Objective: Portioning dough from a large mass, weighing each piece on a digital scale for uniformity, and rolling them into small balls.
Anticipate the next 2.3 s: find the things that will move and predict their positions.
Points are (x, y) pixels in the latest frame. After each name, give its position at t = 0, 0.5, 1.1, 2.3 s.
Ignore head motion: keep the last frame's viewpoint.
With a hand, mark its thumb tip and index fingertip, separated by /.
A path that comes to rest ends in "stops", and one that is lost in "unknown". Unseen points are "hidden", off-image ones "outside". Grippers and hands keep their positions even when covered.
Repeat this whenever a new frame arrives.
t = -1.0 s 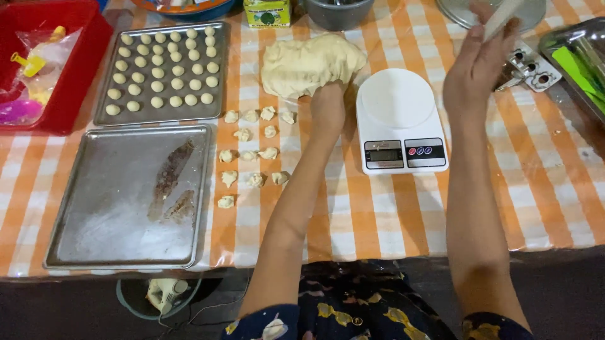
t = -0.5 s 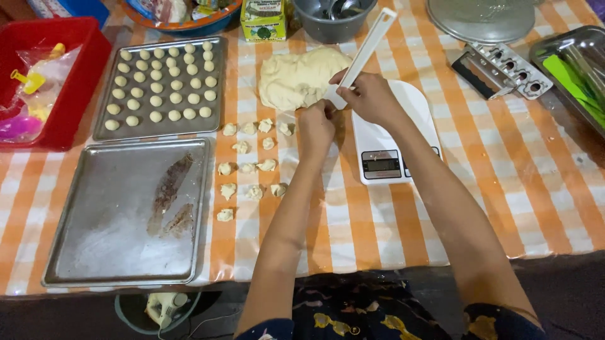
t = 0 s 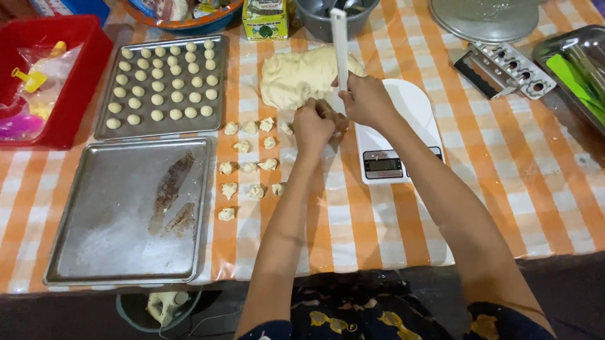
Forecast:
white plastic spatula: (341, 61) (350, 51) (330, 57) (498, 59)
left hand: (328, 113)/(323, 110) (315, 117)/(315, 110) (325, 110)/(322, 103) (335, 95)/(346, 86)
right hand: (339, 91)/(345, 95) (333, 82)/(325, 75) (323, 90)/(323, 86) (476, 78)/(478, 72)

